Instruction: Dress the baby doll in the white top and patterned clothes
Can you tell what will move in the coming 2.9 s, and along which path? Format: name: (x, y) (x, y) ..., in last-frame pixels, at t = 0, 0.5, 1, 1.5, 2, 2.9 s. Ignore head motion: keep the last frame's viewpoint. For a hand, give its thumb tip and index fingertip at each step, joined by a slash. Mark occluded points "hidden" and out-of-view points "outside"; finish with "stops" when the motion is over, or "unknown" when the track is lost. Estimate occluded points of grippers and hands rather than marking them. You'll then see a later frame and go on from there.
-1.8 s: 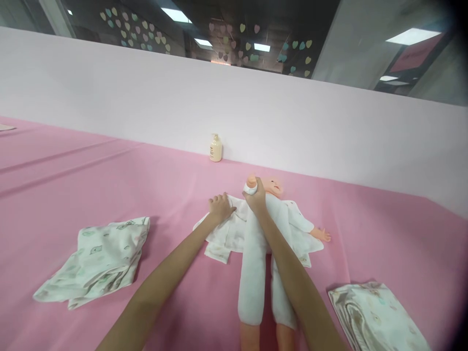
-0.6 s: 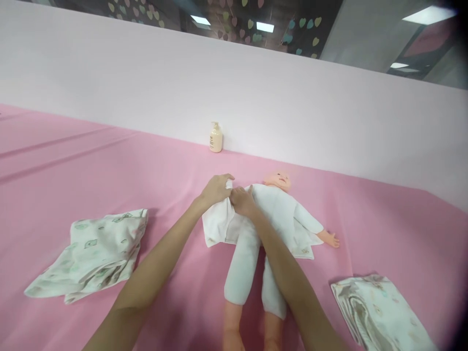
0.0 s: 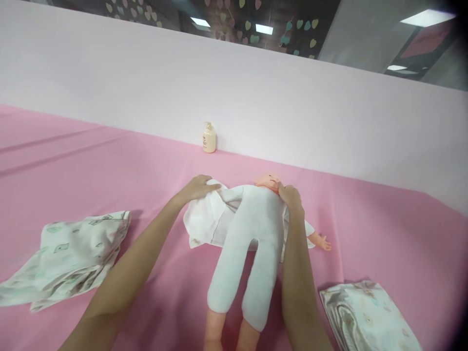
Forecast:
baby doll: (254, 228) (244, 228) (234, 227) (234, 235) (231, 237) (226, 242)
white baby top: (212, 214) (212, 206) (201, 212) (207, 212) (218, 200) (224, 205)
left hand: (221, 187)/(212, 190) (237, 185)/(231, 188) (216, 188)/(214, 189) (229, 183)/(227, 186) (248, 208)/(260, 198) (260, 221)/(262, 194)
right hand: (280, 181)/(280, 192) (258, 184)/(261, 191) unknown

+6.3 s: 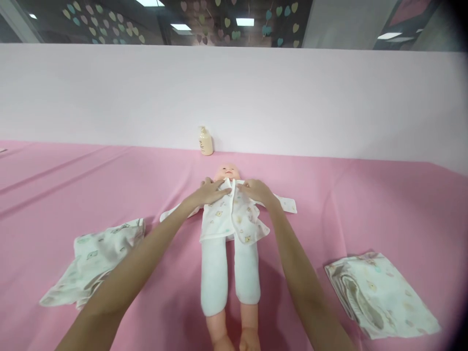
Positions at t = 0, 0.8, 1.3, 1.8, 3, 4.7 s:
white baby top: (231, 210) (233, 210) (198, 203) stops
left hand: (232, 189)/(225, 183) (235, 187)/(232, 183) (185, 173)/(185, 168) (197, 217)/(191, 220) outside unknown
right hand: (237, 186)/(244, 196) (239, 182)/(240, 187) (284, 178)/(294, 169) (238, 241)/(240, 224) (348, 302)/(358, 290) unknown

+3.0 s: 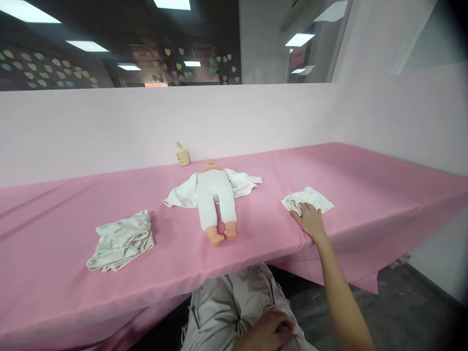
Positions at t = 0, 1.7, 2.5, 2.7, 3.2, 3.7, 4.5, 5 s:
white pants with orange pattern: (307, 201) (236, 314) (234, 235) (234, 235) (232, 235) (232, 231) (233, 227) (227, 226)
right hand: (293, 211)/(298, 205) (286, 280)/(291, 281) (213, 197)/(209, 192) (214, 196)/(213, 195) (206, 195)/(206, 197) (214, 185)/(214, 185) (208, 206)/(207, 201) (210, 198)/(206, 199)

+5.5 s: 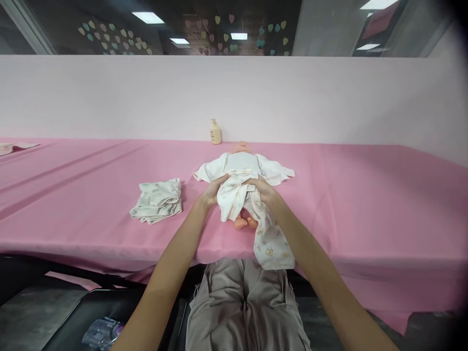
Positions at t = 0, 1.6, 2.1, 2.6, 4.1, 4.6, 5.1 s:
baby doll: (242, 167) (242, 167) (242, 167) (242, 167) hidden (222, 172) (231, 176)
white pants with orange pattern: (250, 201) (251, 198) (254, 203) (265, 190) (251, 192) (245, 209) (249, 211)
left hand: (232, 178)/(240, 175) (234, 187)/(241, 179) (238, 187)/(239, 181) (226, 184)/(230, 172) unknown
right hand: (241, 183)/(241, 177) (250, 184)/(242, 181) (246, 184)/(243, 188) (269, 164)/(272, 168) (242, 165)/(242, 153) (234, 182)/(230, 170) (225, 203)/(213, 189)

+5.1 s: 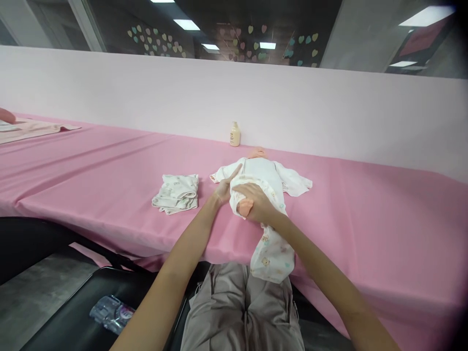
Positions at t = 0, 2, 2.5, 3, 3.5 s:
left hand: (238, 170)/(244, 175) (256, 180)/(260, 185) (258, 183)/(259, 188) (263, 194)/(261, 191) (261, 193)/(257, 191)
right hand: (242, 205)/(233, 190) (257, 191)/(257, 192) (258, 189)/(258, 190) (265, 189)/(263, 188) (262, 187)/(260, 185)

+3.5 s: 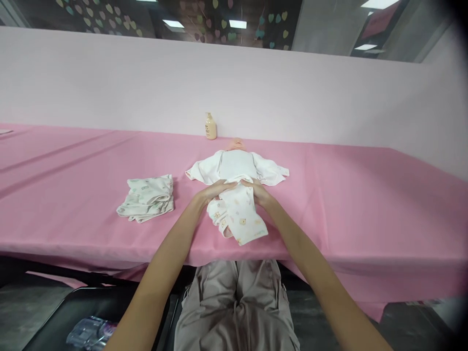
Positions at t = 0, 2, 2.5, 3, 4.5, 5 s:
white pants with orange pattern: (237, 209) (230, 201) (230, 202) (226, 203) (234, 202) (230, 204)
right hand: (238, 182)/(237, 179) (232, 187)/(229, 178) (240, 178)/(234, 180) (237, 193)/(231, 179) (249, 186)/(247, 190) unknown

